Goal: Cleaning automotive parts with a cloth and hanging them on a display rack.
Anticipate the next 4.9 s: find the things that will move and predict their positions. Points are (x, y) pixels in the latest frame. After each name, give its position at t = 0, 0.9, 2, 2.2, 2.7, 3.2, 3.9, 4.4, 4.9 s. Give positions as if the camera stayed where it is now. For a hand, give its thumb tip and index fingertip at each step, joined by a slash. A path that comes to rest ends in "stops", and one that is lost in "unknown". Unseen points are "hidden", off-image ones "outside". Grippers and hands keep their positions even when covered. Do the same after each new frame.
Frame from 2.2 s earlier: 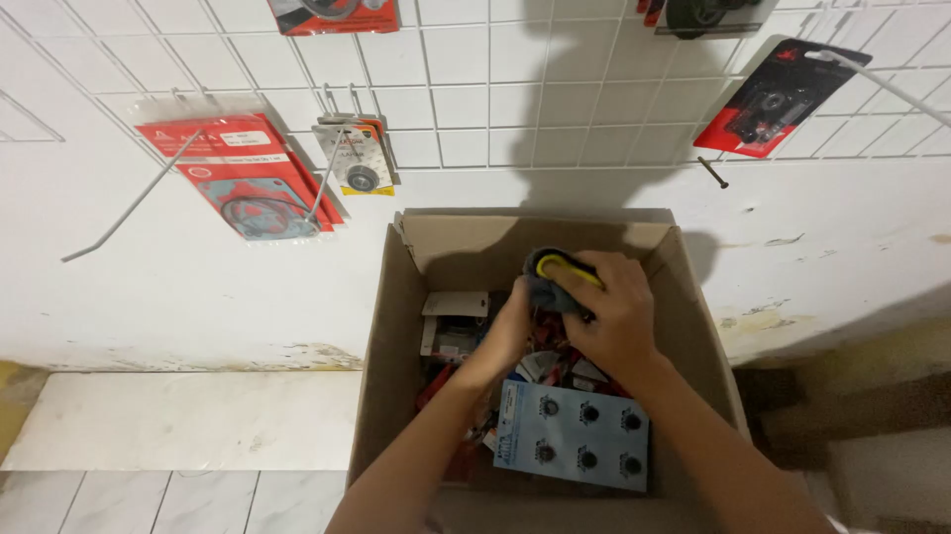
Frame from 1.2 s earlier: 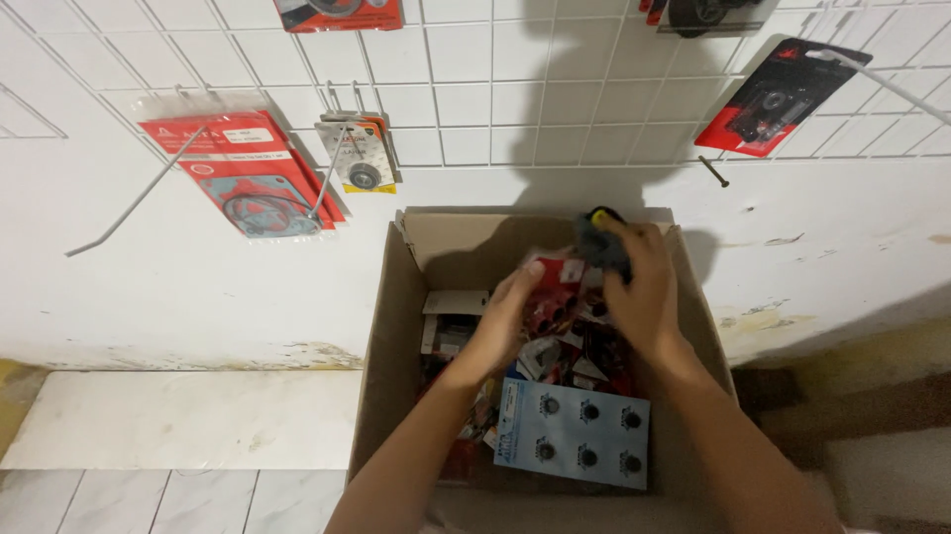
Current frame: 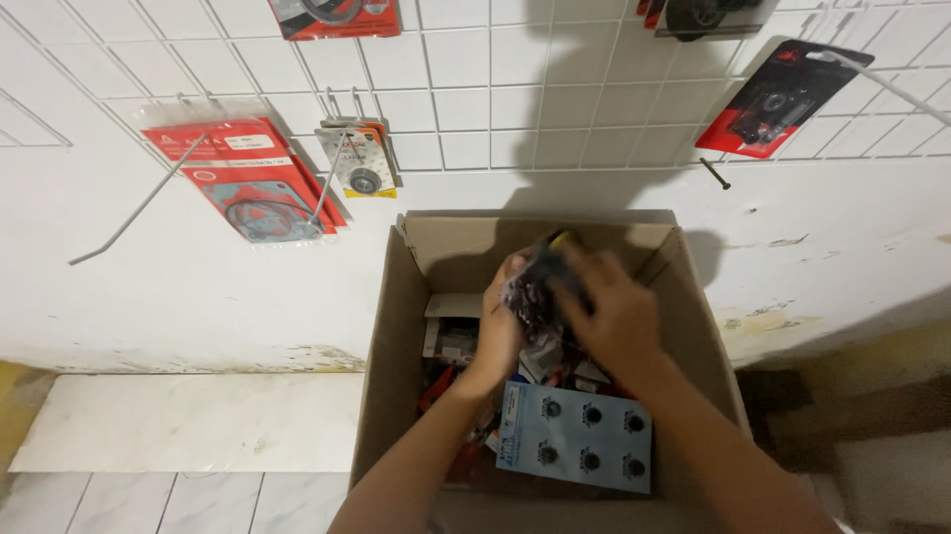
grey and yellow cloth: (562, 273) (563, 271) (553, 267) (518, 317) (517, 303) (566, 262) (526, 293) (568, 263) (587, 251)
clear and red packet of small parts: (530, 294) (529, 284) (499, 272) (514, 267) (518, 269) (529, 290) (546, 269) (540, 299) (547, 295)
left hand: (516, 256)/(545, 250) (521, 253)/(545, 255) (493, 264)/(496, 248) (492, 264)/(497, 250) (486, 268)/(500, 240) (528, 266)/(537, 244) (532, 277)/(537, 257) (536, 280)/(541, 256) (539, 267)/(556, 251)
right hand: (561, 286)/(566, 248) (558, 285)/(567, 249) (554, 289)/(555, 248) (514, 340)/(508, 298) (511, 324)/(515, 282) (562, 271)/(572, 239) (525, 308)/(532, 274) (567, 273)/(578, 246) (578, 256)/(591, 227)

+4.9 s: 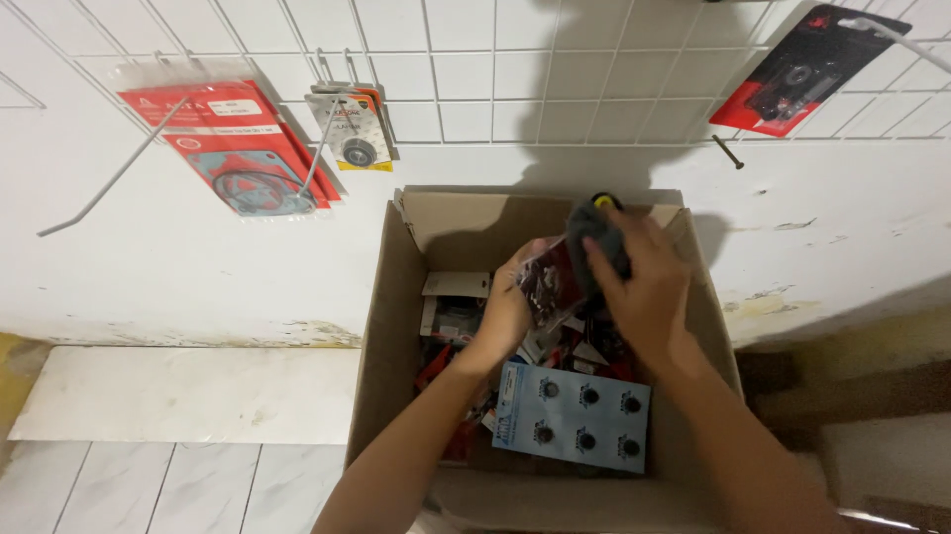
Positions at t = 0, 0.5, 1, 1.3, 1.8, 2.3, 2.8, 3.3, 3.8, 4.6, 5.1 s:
grey and yellow cloth: (596, 237) (570, 255) (533, 283) (575, 248) (563, 262) (557, 270) (542, 288) (518, 314) (516, 303) (517, 309) (524, 294)
clear and red packet of small parts: (551, 282) (542, 287) (536, 249) (525, 277) (517, 273) (512, 264) (494, 254) (522, 252) (541, 262) (526, 257) (556, 264)
left hand: (544, 252)/(562, 235) (533, 256)/(553, 236) (527, 248)/(534, 237) (521, 239)/(532, 232) (509, 229)/(527, 240) (488, 221)/(513, 240) (464, 220)/(488, 225) (499, 266)/(495, 233) (543, 289)/(537, 248) (520, 245)/(531, 226) (530, 244)/(541, 234)
right hand: (586, 243)/(601, 211) (571, 269)/(585, 236) (532, 298)/(544, 266) (571, 252)/(585, 213) (564, 271)/(564, 240) (553, 280)/(554, 247) (543, 293)/(534, 262) (513, 327)/(513, 293) (522, 320)/(513, 292) (515, 326)/(514, 300) (520, 309)/(521, 279)

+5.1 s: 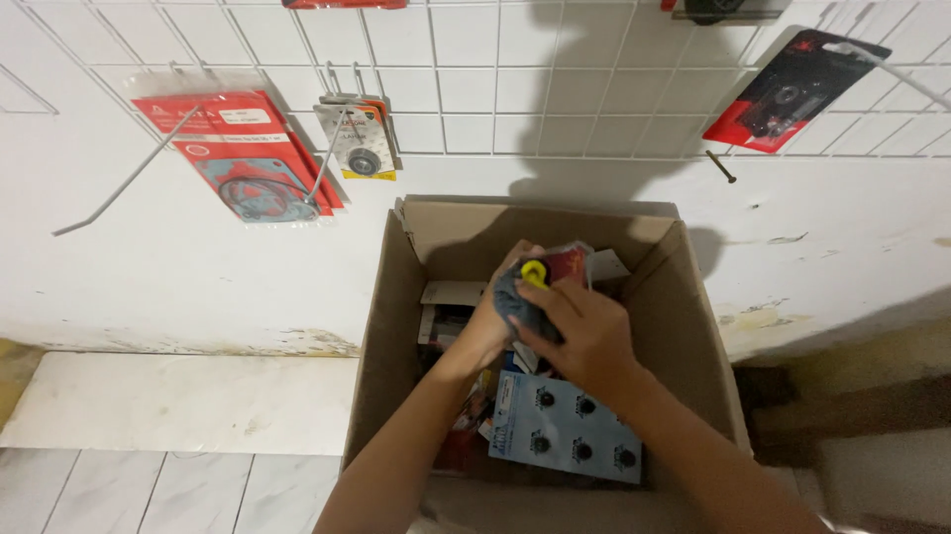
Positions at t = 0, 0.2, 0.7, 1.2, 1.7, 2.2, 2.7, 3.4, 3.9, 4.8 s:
grey and yellow cloth: (525, 300) (583, 268) (575, 270) (562, 279) (529, 301) (529, 298) (551, 274) (521, 314) (532, 300) (580, 259)
clear and red packet of small parts: (556, 271) (530, 286) (534, 295) (533, 298) (575, 268) (563, 263) (515, 269) (516, 256) (513, 259) (535, 286)
left hand: (531, 251)/(542, 242) (524, 251)/(536, 245) (533, 250)/(547, 270) (537, 264)/(532, 235) (529, 253)/(545, 273) (530, 257)/(542, 254) (511, 240)/(504, 223) (491, 246)/(502, 230) (497, 248)/(507, 234) (525, 248)/(545, 247)
right hand: (520, 314)/(522, 284) (580, 255)/(587, 232) (571, 275)/(587, 252) (558, 280)/(570, 253) (523, 315)/(534, 287) (528, 315)/(531, 283) (550, 287)/(562, 260) (520, 328)/(518, 296) (532, 311)/(533, 281) (569, 268)/(575, 244)

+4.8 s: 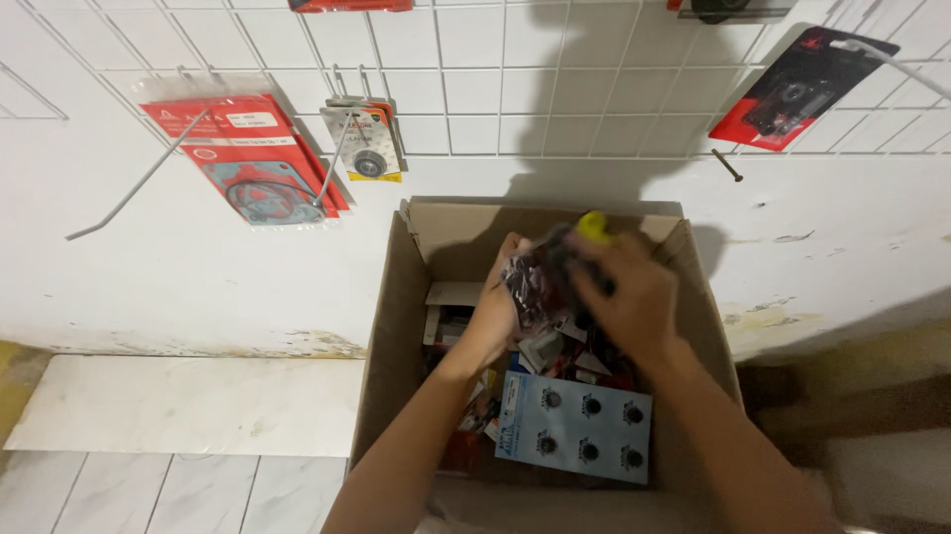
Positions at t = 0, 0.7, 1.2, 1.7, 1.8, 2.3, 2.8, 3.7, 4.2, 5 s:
grey and yellow cloth: (581, 257) (537, 290) (554, 278) (585, 264) (598, 257) (626, 251) (538, 297) (554, 277) (602, 249) (605, 249)
clear and red packet of small parts: (536, 285) (576, 264) (560, 259) (543, 254) (556, 264) (528, 262) (550, 265) (540, 269) (547, 280) (548, 282)
left hand: (526, 247)/(546, 246) (536, 257)/(549, 243) (538, 261)/(558, 258) (549, 268)/(550, 253) (540, 256)/(538, 232) (510, 230)/(543, 227) (518, 230)/(562, 229) (525, 228)/(572, 229) (512, 247)/(547, 249) (525, 232)/(562, 232)
right hand: (570, 266)/(576, 242) (552, 300)/(534, 284) (555, 292)/(555, 262) (556, 275)/(576, 227) (575, 269)/(589, 227) (615, 235)/(659, 197) (565, 311)/(533, 292) (560, 297)/(557, 276) (603, 259)/(598, 238) (610, 255)/(601, 243)

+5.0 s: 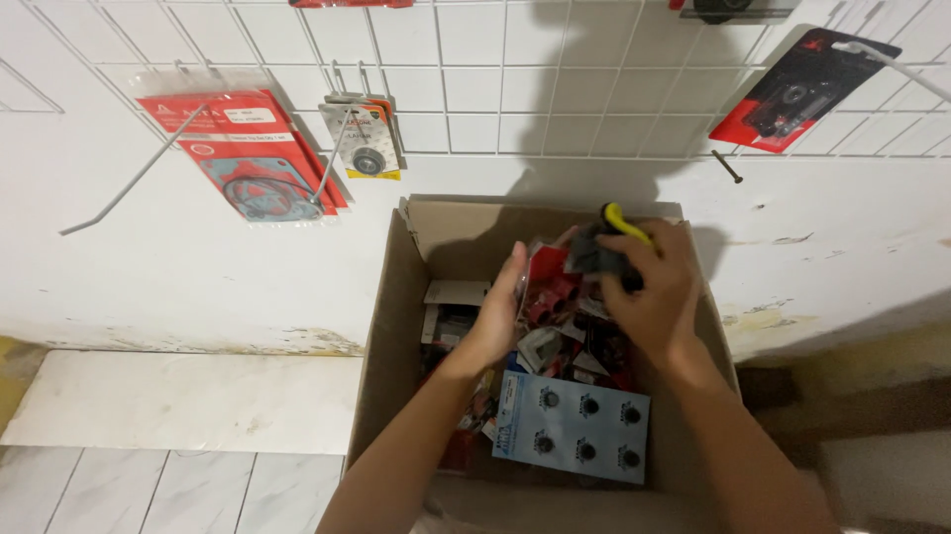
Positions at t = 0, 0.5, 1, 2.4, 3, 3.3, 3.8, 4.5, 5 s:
grey and yellow cloth: (606, 248) (607, 248) (561, 276) (546, 299) (532, 314) (560, 285) (578, 280) (564, 279) (573, 268)
clear and red packet of small parts: (548, 280) (549, 280) (540, 276) (512, 263) (499, 261) (504, 259) (527, 263) (540, 275) (543, 278)
left hand: (526, 230)/(564, 230) (513, 231)/(562, 233) (531, 227)/(574, 230) (452, 230)/(508, 204) (449, 243)/(479, 216) (444, 241)/(486, 207) (473, 225)/(521, 203) (522, 233)/(555, 235) (520, 246)/(545, 241)
right hand: (611, 254)/(602, 242) (609, 260)/(601, 244) (582, 293)/(568, 284) (548, 322)/(540, 299) (520, 330)/(522, 300) (552, 292)/(558, 270) (566, 291)/(577, 268) (563, 296)/(558, 273) (577, 285)/(573, 260)

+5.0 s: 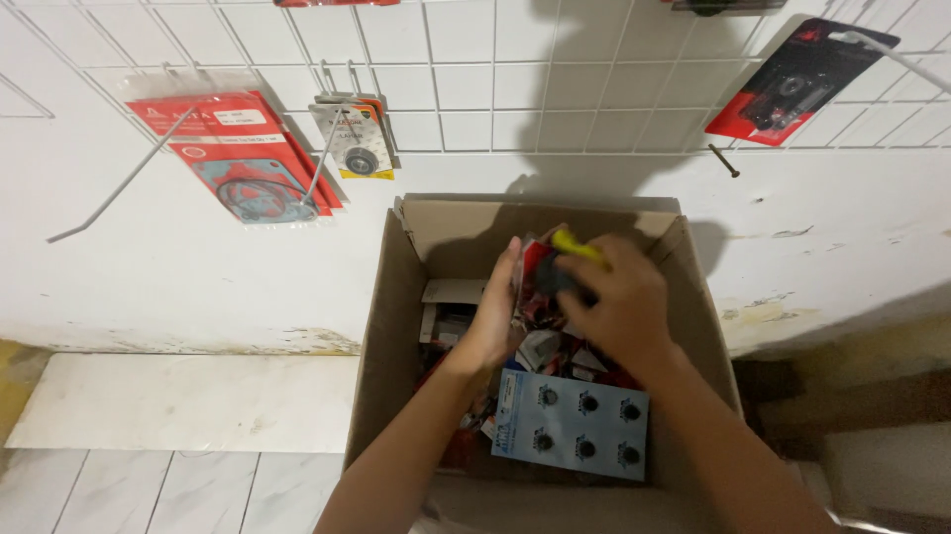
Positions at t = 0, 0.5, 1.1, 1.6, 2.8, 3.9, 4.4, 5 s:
grey and yellow cloth: (566, 267) (587, 261) (569, 272) (545, 296) (591, 258) (577, 264) (553, 286) (608, 249)
clear and red packet of small parts: (536, 277) (541, 277) (539, 281) (550, 266) (551, 291) (548, 301) (537, 295) (561, 292)
left hand: (512, 245)/(539, 240) (516, 233)/(552, 230) (521, 234)/(547, 237) (533, 225)/(558, 235) (540, 230)/(556, 241) (543, 256)/(580, 274) (537, 234)/(574, 245) (561, 277)/(582, 300)
right hand: (571, 284)/(566, 258) (586, 270)/(583, 251) (572, 286)/(568, 266) (550, 306)/(539, 285) (586, 274)/(589, 249) (579, 266)/(578, 256) (557, 301)/(557, 282) (603, 263)/(595, 243)

